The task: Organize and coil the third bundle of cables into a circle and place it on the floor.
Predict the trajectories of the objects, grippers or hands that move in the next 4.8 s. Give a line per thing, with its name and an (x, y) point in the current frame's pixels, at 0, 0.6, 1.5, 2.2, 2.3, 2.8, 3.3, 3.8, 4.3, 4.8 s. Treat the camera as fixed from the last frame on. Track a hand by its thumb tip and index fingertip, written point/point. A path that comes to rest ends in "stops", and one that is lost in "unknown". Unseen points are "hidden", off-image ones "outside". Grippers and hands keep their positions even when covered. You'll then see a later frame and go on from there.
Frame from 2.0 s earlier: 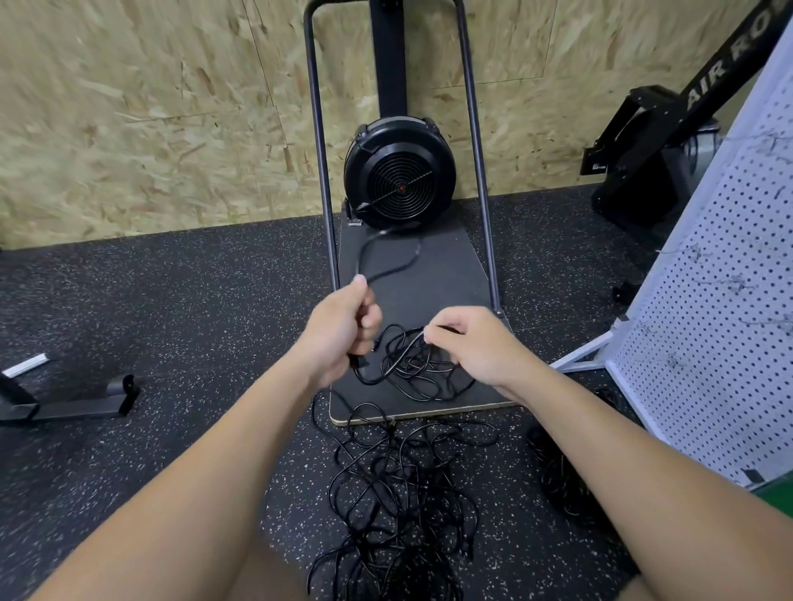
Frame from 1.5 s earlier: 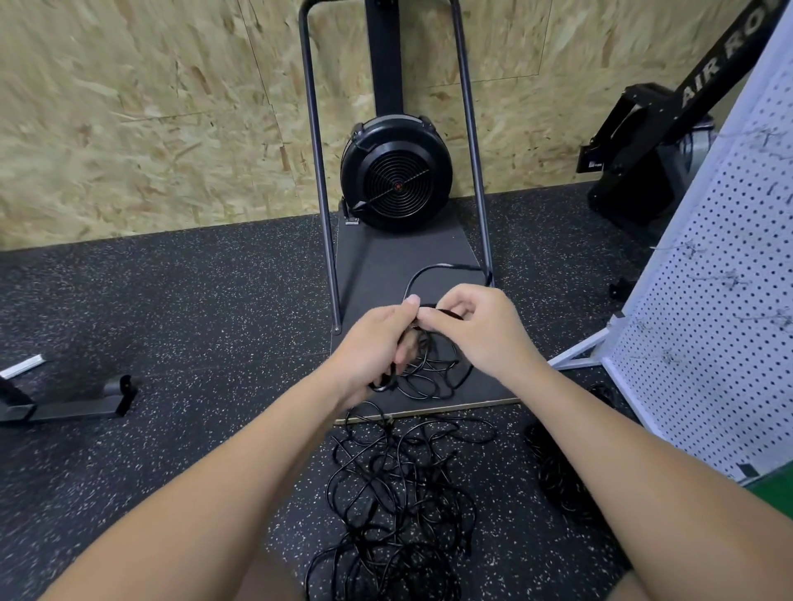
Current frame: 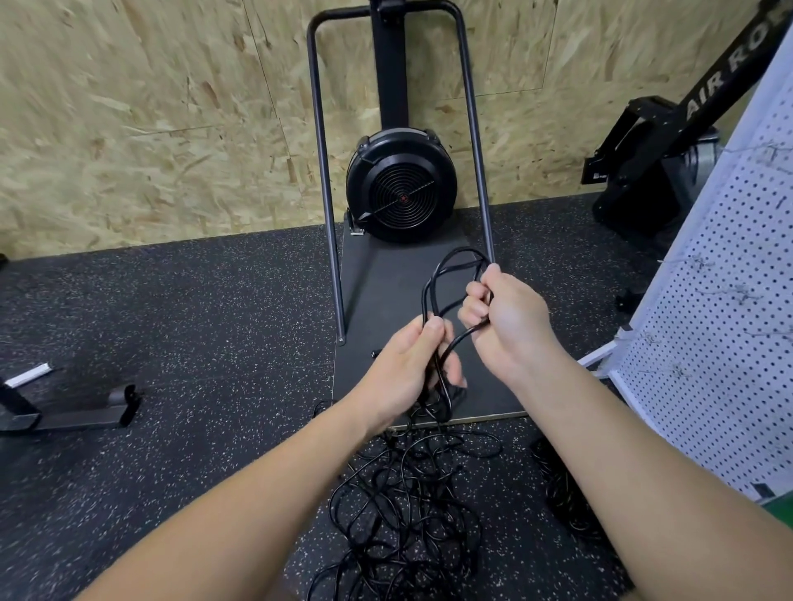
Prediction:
black power cable: (439, 325) (422, 314) (306, 243) (363, 303) (386, 307) (418, 316) (341, 277) (409, 299) (416, 309) (387, 300)
left hand: (437, 320)/(445, 347) (429, 310)/(433, 337) (296, 223)/(314, 242) (366, 269)/(369, 300) (387, 275)/(393, 307) (437, 319)/(432, 324) (358, 261)/(353, 280) (423, 302)/(414, 311) (438, 311)/(444, 309) (405, 294)/(407, 296)
right hand: (487, 272)/(488, 286) (475, 279)/(457, 296) (452, 394)/(451, 414) (456, 277)/(442, 293) (455, 272)/(441, 288) (459, 273)/(453, 286) (432, 328)/(423, 352) (433, 306)/(435, 354) (447, 296)/(459, 329) (426, 303)/(428, 303)

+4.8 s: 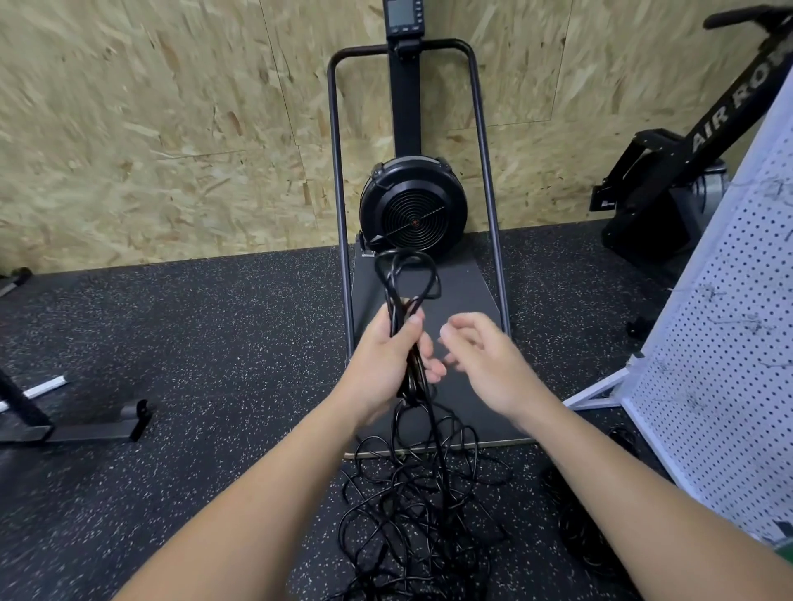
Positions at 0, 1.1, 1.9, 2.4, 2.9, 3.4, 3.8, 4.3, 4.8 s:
black power cable: (403, 322) (390, 332) (363, 309) (415, 349) (424, 344) (359, 290) (308, 278) (401, 336) (405, 332)
left hand: (420, 317)/(422, 319) (404, 323)/(403, 340) (379, 285)/(369, 319) (446, 353)/(458, 349) (452, 351)/(447, 379) (372, 276)/(381, 297) (317, 266)/(329, 282) (428, 329)/(439, 344) (428, 311)/(436, 331)
right hand: (441, 327)/(442, 326) (440, 367)/(443, 369) (455, 373)/(455, 390) (470, 304)/(444, 328) (459, 317)/(466, 305) (412, 392)/(406, 417) (474, 404)/(477, 427) (456, 324)/(452, 355) (447, 326)/(452, 348)

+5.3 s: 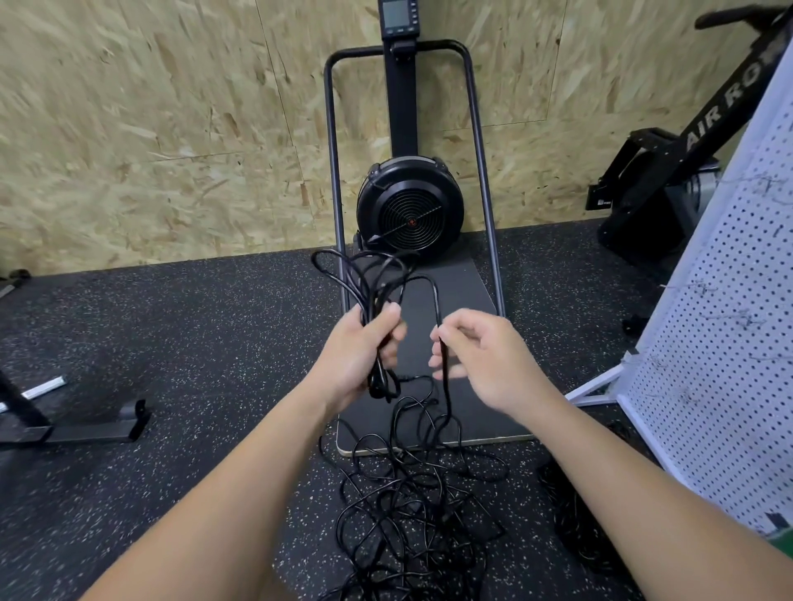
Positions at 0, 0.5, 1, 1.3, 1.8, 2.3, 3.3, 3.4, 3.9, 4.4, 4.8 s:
black power cable: (374, 316) (428, 346) (383, 292) (346, 269) (386, 324) (396, 343) (421, 356) (429, 362) (432, 367) (388, 309) (365, 290)
left hand: (398, 306)/(394, 325) (449, 335)/(446, 349) (398, 274)/(392, 302) (350, 254)/(363, 273) (407, 311)/(401, 341) (437, 351)/(425, 367) (451, 369)/(465, 348) (459, 376)/(472, 363) (467, 375)/(450, 401) (410, 299)/(408, 339) (377, 272)/(379, 301)
right hand: (444, 333)/(437, 347) (457, 306)/(457, 317) (459, 416)/(421, 387) (421, 434)/(410, 437) (434, 352)/(427, 371) (426, 358)/(433, 368) (476, 298)/(488, 298) (476, 299)/(490, 297) (467, 300)/(469, 294) (473, 421)/(438, 378) (402, 405)/(392, 391)

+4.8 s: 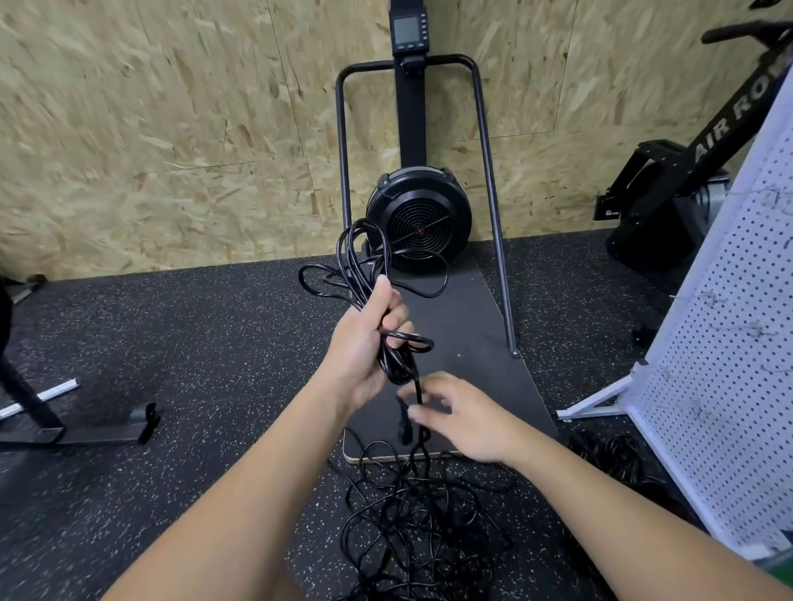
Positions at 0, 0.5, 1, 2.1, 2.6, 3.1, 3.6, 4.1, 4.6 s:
black power cable: (375, 297) (318, 277) (361, 323) (423, 353) (362, 312) (435, 352) (408, 324) (330, 290) (290, 292)
left hand: (387, 279)/(389, 308) (318, 257)/(330, 281) (390, 314)/(377, 359) (455, 375)/(452, 379) (389, 305)/(385, 318) (457, 357)/(468, 365) (432, 314)/(420, 355) (341, 271)/(349, 287) (302, 276)/(309, 291)
right hand: (410, 412)/(400, 397) (467, 410)/(485, 423) (436, 385)/(451, 401) (458, 324)/(469, 346) (458, 346)/(457, 372) (483, 301)/(469, 318) (456, 326)/(450, 321) (420, 397)/(421, 409) (452, 362)/(467, 389)

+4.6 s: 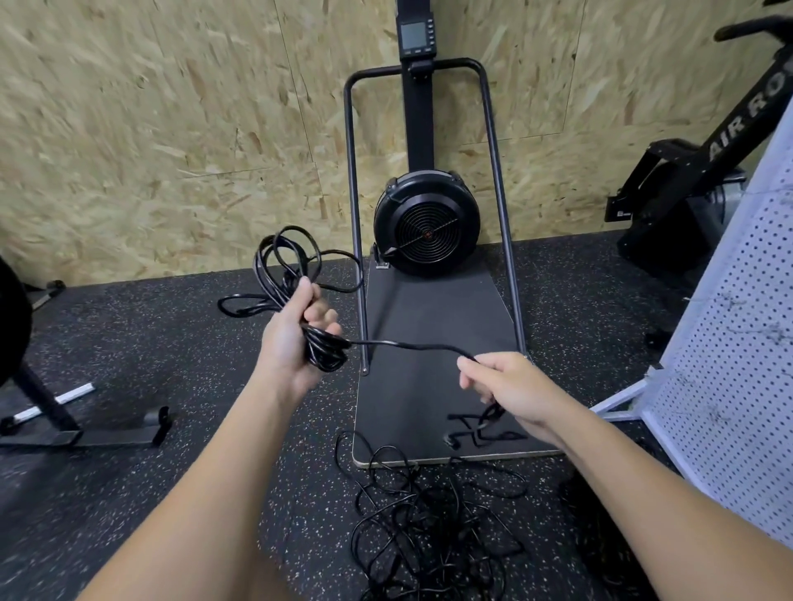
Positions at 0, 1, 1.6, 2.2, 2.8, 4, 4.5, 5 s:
black power cable: (300, 297) (412, 340) (438, 367) (420, 336) (396, 335) (353, 303) (408, 345) (395, 330)
left hand: (312, 281)/(319, 296) (444, 363)/(445, 352) (458, 388)/(466, 384) (442, 333)/(438, 362) (417, 329)/(403, 349) (373, 297)/(368, 312) (440, 352)/(445, 361) (423, 320)/(412, 348)
right hand: (462, 367)/(477, 394) (460, 345)/(455, 374) (487, 321)/(476, 331) (463, 351)/(457, 339) (448, 393)/(439, 378) (462, 389)/(463, 408) (455, 345)/(452, 369) (446, 371)/(474, 402)

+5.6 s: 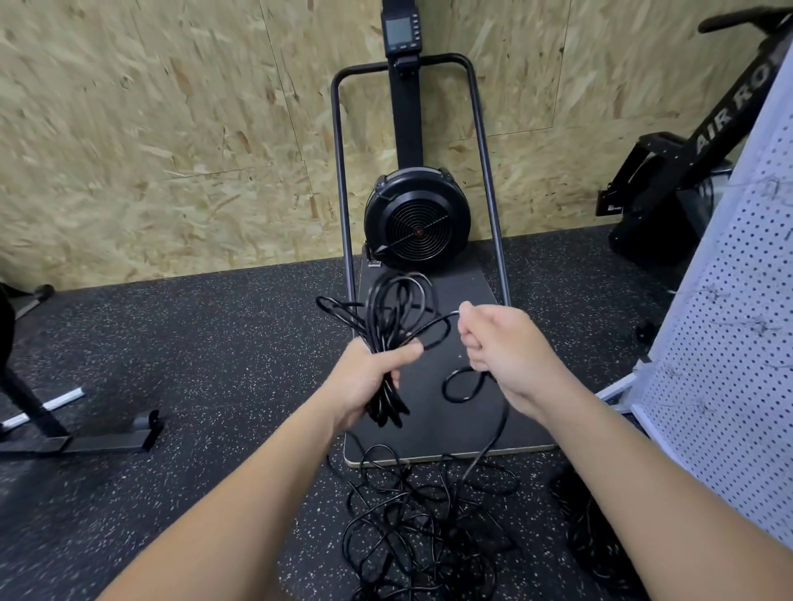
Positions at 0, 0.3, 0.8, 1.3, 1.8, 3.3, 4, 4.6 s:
black power cable: (387, 347) (413, 360) (425, 366) (428, 370) (435, 372) (350, 343) (389, 401) (442, 399)
left hand: (421, 351)/(418, 356) (443, 363)/(460, 354) (459, 381)/(456, 387) (467, 385)/(474, 386) (474, 392)/(476, 395) (388, 350)/(363, 363) (363, 424)/(364, 418) (419, 406)/(417, 407)
right hand: (465, 307)/(471, 339) (478, 298)/(474, 314) (469, 307)/(463, 312) (469, 302)/(463, 304) (465, 300)/(466, 289) (455, 367)/(478, 375) (441, 366)/(448, 367) (465, 339)/(464, 341)

